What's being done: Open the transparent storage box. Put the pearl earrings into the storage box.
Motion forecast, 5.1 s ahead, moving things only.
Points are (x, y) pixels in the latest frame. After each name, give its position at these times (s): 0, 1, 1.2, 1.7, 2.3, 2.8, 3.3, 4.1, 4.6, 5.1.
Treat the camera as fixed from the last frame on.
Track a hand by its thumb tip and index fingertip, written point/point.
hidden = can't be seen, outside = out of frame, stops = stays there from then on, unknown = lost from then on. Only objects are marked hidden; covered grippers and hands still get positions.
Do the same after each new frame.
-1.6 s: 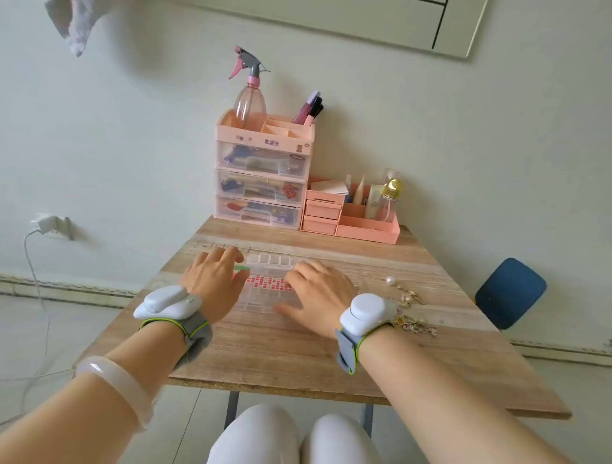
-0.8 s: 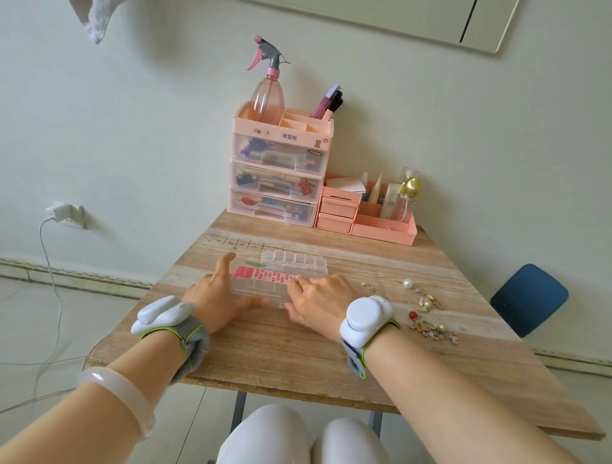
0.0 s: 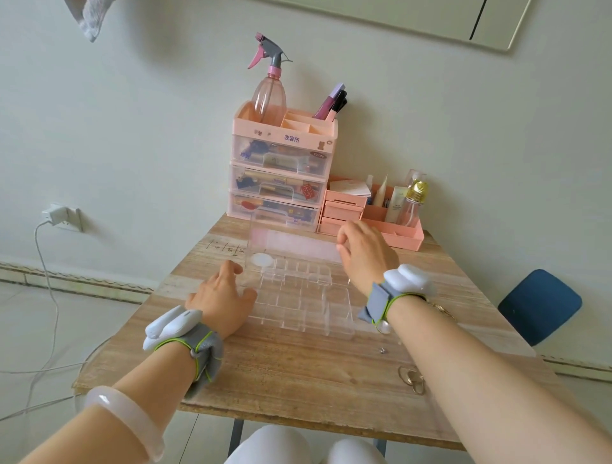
white pearl earring with gold ring: hidden (386, 325) (386, 325) (388, 322) (390, 308) (337, 297) (339, 307) stops
white pearl earring with gold ring: (417, 294) (417, 294) (417, 294) (417, 294) (417, 294) (417, 294) (417, 294) (417, 294) (410, 276) (337, 287)
left hand: (248, 282)/(239, 265) (277, 279)/(269, 258) (301, 283)/(301, 263) (333, 294)/(340, 284) (326, 292)/(334, 282) (302, 286)/(314, 277) (307, 286)/(316, 282) (396, 275)/(406, 279) (372, 259)/(386, 263) (308, 263)/(325, 263)
right hand: (340, 242)/(341, 241) (380, 266)/(370, 266) (392, 281)/(385, 283) (379, 328)/(386, 314) (386, 307)/(385, 303) (333, 298)/(333, 291) (350, 291)/(331, 299) (430, 283)/(423, 281) (408, 277)/(406, 274) (331, 290)/(334, 281)

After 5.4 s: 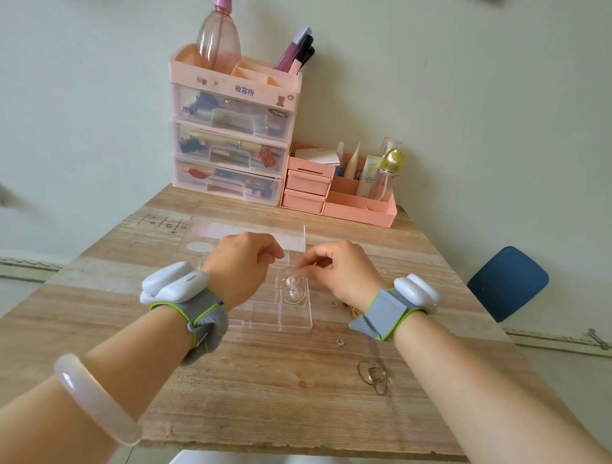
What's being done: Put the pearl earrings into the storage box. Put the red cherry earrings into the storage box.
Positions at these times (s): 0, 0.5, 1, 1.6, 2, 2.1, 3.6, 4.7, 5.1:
red cherry earring: (350, 306) (350, 306) (352, 309) (347, 282) (346, 274) (354, 280) (342, 289) (319, 270) (297, 267)
red cherry earring: (391, 319) (391, 319) (391, 319) (391, 319) (391, 319) (391, 319) (371, 296) (327, 276) (302, 278)
left hand: (264, 251)/(282, 253) (295, 275)/(300, 281) (307, 266)/(314, 273) (323, 276)/(325, 268) (343, 276)/(341, 276) (345, 276)/(345, 277) (333, 282)/(336, 282) (313, 270)/(319, 262) (289, 267)/(297, 264)
right hand: (297, 269)/(294, 268) (336, 265)/(328, 265) (338, 302)/(341, 298) (349, 272)/(353, 275) (348, 273)/(347, 277) (361, 268)/(360, 276) (362, 286)/(373, 290) (327, 265)/(333, 260) (307, 268)/(315, 262)

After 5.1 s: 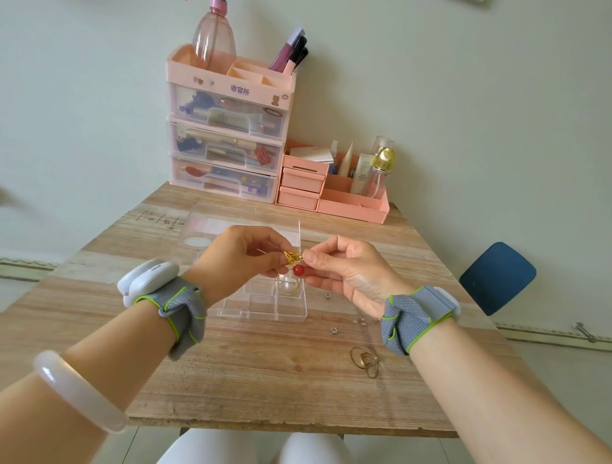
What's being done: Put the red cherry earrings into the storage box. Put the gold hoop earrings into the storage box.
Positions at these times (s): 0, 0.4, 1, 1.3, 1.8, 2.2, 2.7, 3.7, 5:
red cherry earring: (293, 257) (286, 259) (265, 275) (263, 284) stops
red cherry earring: (297, 268) (274, 266) (254, 274) (253, 285) stops
gold linked hoop earring: (364, 362) (364, 362) (364, 362) (364, 362) (364, 362) (364, 362) (369, 365) (356, 295) (360, 277)
left hand: (285, 259)/(293, 256) (267, 254)/(277, 252) (259, 256)/(268, 259) (259, 248)/(272, 255) (286, 250)/(303, 261) (375, 322)/(385, 325) (369, 345)/(380, 351) (368, 282)/(368, 272) (374, 270)/(367, 258)
right hand: (302, 259)/(310, 253) (322, 228)/(313, 244) (334, 236)/(325, 250) (345, 239)/(336, 251) (382, 240)/(377, 253) (387, 257)/(380, 270) (381, 262)/(374, 274) (386, 255)/(381, 266) (369, 261)/(371, 266)

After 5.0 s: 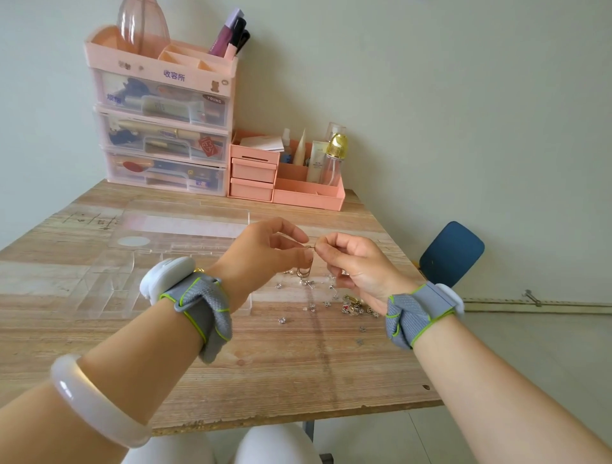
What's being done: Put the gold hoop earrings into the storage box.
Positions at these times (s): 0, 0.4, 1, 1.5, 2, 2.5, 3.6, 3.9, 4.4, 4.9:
gold linked hoop earring: (304, 263) (298, 259) (297, 263) (299, 257) (302, 261) (294, 255) (279, 254) (255, 246) (161, 255) (165, 272)
gold linked hoop earring: hidden hidden hidden (356, 264) (360, 267) (319, 250) (286, 250) (261, 240) (168, 248) (172, 268)
left hand: (315, 255)/(309, 243) (311, 251)/(312, 243) (305, 244)/(310, 245) (300, 254)/(309, 246) (310, 253)/(312, 251) (290, 243)/(301, 243) (283, 241)/(282, 241) (256, 236)/(256, 236) (171, 241)/(173, 242) (175, 256)/(176, 258)
right hand: (312, 246)/(314, 251) (340, 256)/(340, 259) (366, 256)/(365, 262) (346, 261)/(346, 265) (353, 252)/(354, 258) (314, 238)/(319, 234) (285, 240)/(303, 221) (290, 208)/(294, 215) (254, 220)/(259, 228) (255, 226)/(259, 232)

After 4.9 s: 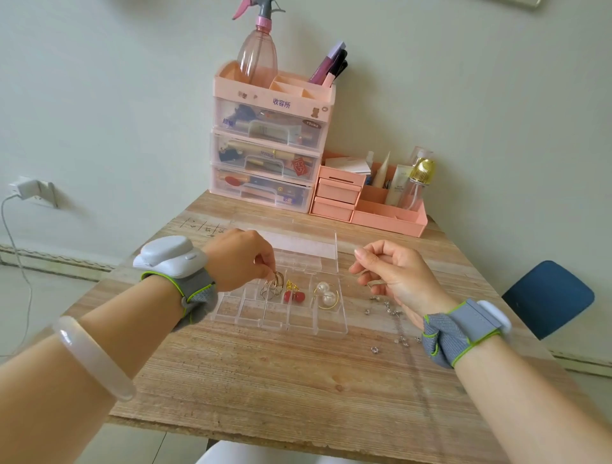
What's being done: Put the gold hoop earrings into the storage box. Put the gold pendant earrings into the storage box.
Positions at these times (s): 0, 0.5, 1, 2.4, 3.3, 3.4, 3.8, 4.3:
gold pendant earring with bead: (453, 342) (453, 342) (453, 342) (435, 316) (419, 279) (410, 281) (403, 288) (402, 291)
left hand: (276, 270)/(275, 272) (298, 256)/(302, 262) (368, 291)/(369, 297) (429, 323)/(426, 293) (417, 270)/(417, 270) (411, 269)/(413, 271) (403, 276)/(408, 279) (401, 278)/(405, 281)
right hand: (354, 251)/(358, 257) (380, 256)/(385, 264) (446, 293)/(448, 298) (441, 308)/(435, 299) (450, 294)/(452, 293) (442, 301)/(442, 301) (423, 310)/(422, 310) (426, 308)/(427, 314)

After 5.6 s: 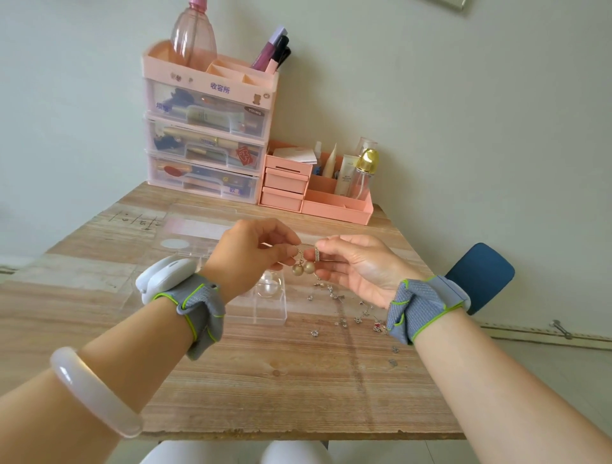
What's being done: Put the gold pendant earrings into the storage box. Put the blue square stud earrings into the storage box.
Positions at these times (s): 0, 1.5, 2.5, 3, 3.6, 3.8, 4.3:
gold pendant earring with bead: (298, 268) (172, 277) stops
gold pendant earring with bead: (311, 265) (190, 275) stops
blue square stud earring: hidden (376, 290) (376, 290) (376, 290) (376, 290) (376, 290) (352, 252)
left hand: (294, 250)/(299, 245) (180, 248)/(194, 242) (286, 267)/(303, 269) (310, 260)/(324, 262) (342, 256)/(351, 259) (341, 255)/(349, 260) (353, 262)/(341, 244)
right hand: (313, 247)/(311, 249) (208, 251)/(199, 249) (372, 275)/(367, 271) (395, 273)/(391, 272) (363, 269)/(364, 269) (364, 268)/(367, 271) (357, 252)/(354, 253)

